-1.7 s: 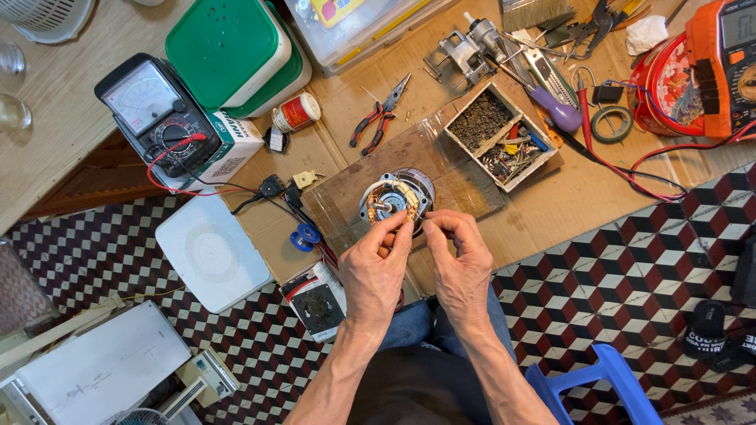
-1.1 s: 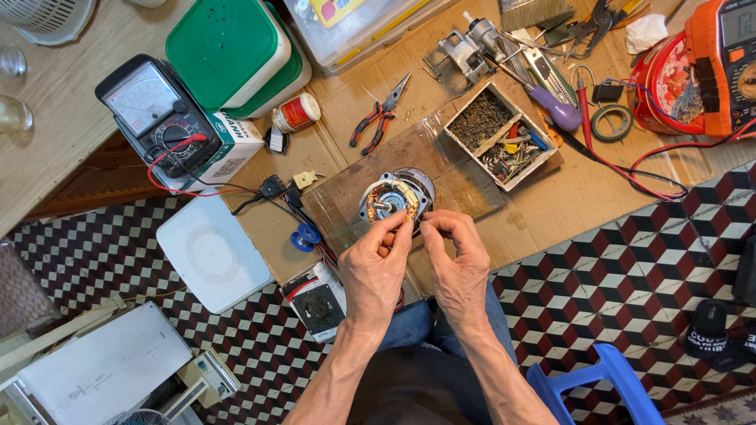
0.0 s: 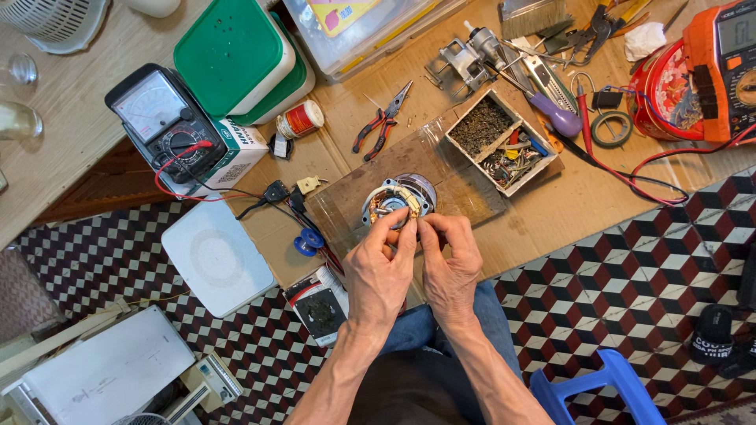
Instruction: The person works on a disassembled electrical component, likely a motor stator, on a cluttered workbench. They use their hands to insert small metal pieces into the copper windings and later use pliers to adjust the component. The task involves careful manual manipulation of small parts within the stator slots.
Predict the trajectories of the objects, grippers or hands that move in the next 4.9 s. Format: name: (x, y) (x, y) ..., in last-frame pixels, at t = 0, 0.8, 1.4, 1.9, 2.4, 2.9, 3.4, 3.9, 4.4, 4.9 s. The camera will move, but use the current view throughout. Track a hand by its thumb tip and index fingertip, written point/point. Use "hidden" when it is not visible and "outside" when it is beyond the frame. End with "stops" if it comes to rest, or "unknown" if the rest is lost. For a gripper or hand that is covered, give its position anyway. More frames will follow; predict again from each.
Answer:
thin strand of binding thread: (418, 220) (416, 219) (417, 221) (418, 222) (419, 223) (418, 223) (418, 217) (424, 230) (437, 220) (423, 198)
left hand: (413, 227)/(406, 212) (412, 229)/(408, 214) (412, 229)/(407, 222) (412, 232)/(405, 217) (415, 234)/(405, 215) (413, 232)/(404, 214) (412, 221)/(406, 221) (411, 216)/(405, 212) (416, 204)/(407, 203) (420, 205)/(424, 212)
right hand: (421, 226)/(425, 221) (421, 228)/(425, 219) (424, 230)/(425, 218) (427, 229)/(428, 218) (427, 229)/(428, 220) (424, 226)/(426, 218) (418, 229)/(424, 214) (443, 246)/(435, 241) (459, 233)/(447, 223) (430, 194)/(426, 177)

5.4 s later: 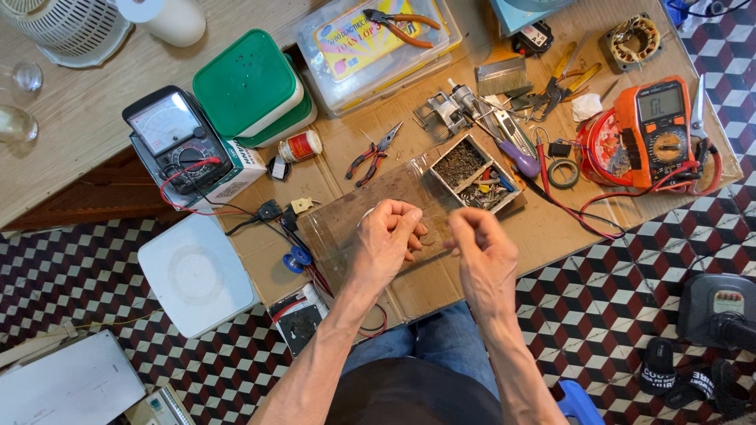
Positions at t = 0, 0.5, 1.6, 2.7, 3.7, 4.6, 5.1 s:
motor stator with copper windings: (387, 229) (392, 226) (388, 223) (386, 223) (388, 222) (396, 215) (396, 215)
thin strand of binding thread: (432, 227) (424, 221) (425, 240) (436, 242) (414, 256) (419, 243) (416, 242)
left hand: (415, 213)/(415, 217) (418, 208)/(417, 212) (402, 231)/(399, 212) (399, 232)/(396, 211) (403, 243)/(395, 216) (416, 248)/(415, 236) (414, 241)/(418, 241)
right hand: (449, 221)/(447, 214) (427, 229)/(424, 218) (442, 240)/(437, 235) (496, 236)/(481, 238) (442, 313)/(444, 296) (429, 325)/(431, 305) (424, 334)/(420, 314)

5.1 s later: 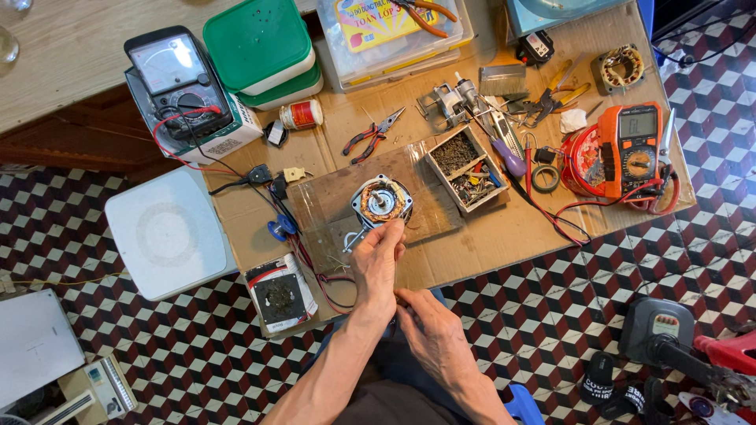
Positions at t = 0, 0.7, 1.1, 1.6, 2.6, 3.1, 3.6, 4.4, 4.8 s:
thin strand of binding thread: (399, 227) (408, 233) (411, 224) (410, 224) (405, 222) (414, 215) stops
left hand: (398, 225)/(400, 227) (403, 250)/(404, 251) (408, 249)/(407, 251) (399, 245)/(399, 247) (394, 242)/(391, 245) (405, 239)/(397, 238) (421, 246)/(413, 243) (419, 249)/(406, 238) (416, 245)/(397, 225)
right hand: (399, 312)/(398, 292) (429, 187)/(418, 183) (416, 203)/(421, 207) (421, 203)/(426, 213) (417, 203)/(419, 210) (419, 200)/(419, 206) (410, 201)/(419, 208) (414, 205)/(411, 211) (416, 204)/(415, 211)

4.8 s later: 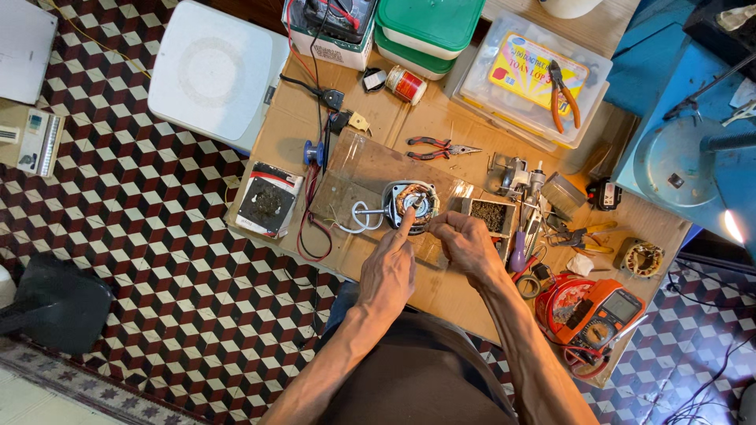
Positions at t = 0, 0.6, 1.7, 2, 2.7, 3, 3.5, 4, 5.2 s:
thin strand of binding thread: (426, 228) (425, 231) (413, 245) (412, 253) (420, 246) (420, 246) (425, 265) (427, 266) (426, 223)
left hand: (411, 259)/(410, 231) (403, 276)/(399, 274) (404, 341)/(403, 345) (400, 261)/(396, 251) (425, 224)/(426, 213) (426, 223)/(428, 214) (423, 256)/(423, 250) (418, 255)/(421, 256) (422, 222)/(425, 209)
right hand: (435, 228)/(429, 231) (435, 222)/(437, 234) (422, 248)/(414, 250) (426, 262)/(418, 259) (425, 268)/(422, 262) (423, 270)/(421, 263) (432, 272)/(431, 277) (440, 269)/(433, 273) (436, 233)/(424, 232)

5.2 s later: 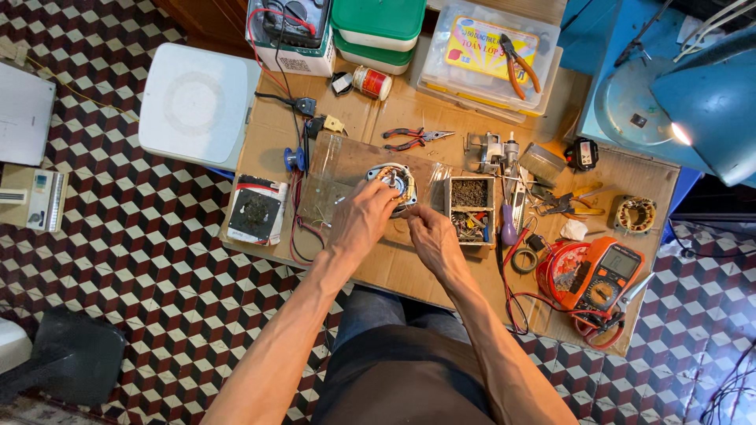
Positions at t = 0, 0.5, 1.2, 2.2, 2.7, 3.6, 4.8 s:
thin strand of binding thread: (403, 208) (403, 207) (402, 227) (407, 210) (407, 213) stops
right hand: (415, 217)/(404, 219) (410, 222)/(406, 220) (405, 255)/(410, 256) (410, 216)/(412, 215) (417, 217)/(415, 218) (413, 213)/(412, 218) (407, 218)/(402, 216)

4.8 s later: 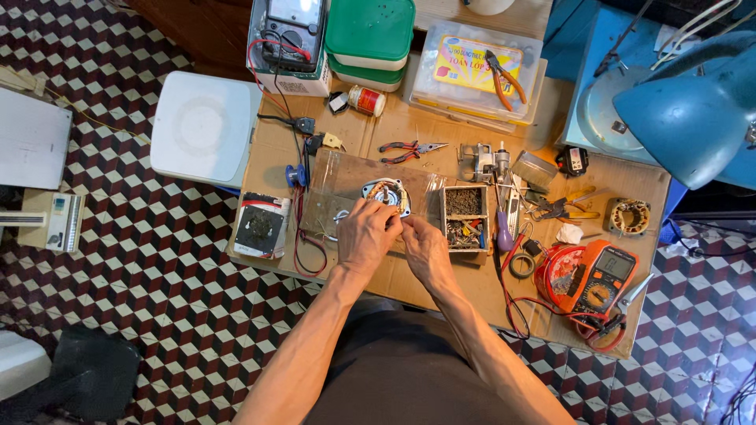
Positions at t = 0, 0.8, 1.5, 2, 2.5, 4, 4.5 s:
thin strand of binding thread: (402, 221) (402, 242) (387, 225) (389, 230) hidden (393, 225) (392, 224)
large red-handled scissors: (620, 307) (620, 307) (620, 307) (620, 307) (611, 322) (444, 235) (454, 223)
left hand: (396, 217)/(394, 210) (396, 231)/(397, 234) (381, 230)/(383, 232) (384, 234)/(384, 234) (389, 231)/(387, 230) (393, 231)/(398, 231) (400, 233)/(402, 233)
right hand: (404, 223)/(401, 222) (421, 260)/(414, 265) (527, 246)/(527, 242) (555, 296)/(550, 293) (587, 332)/(604, 338) (450, 254)/(484, 244) (470, 237)/(503, 225)

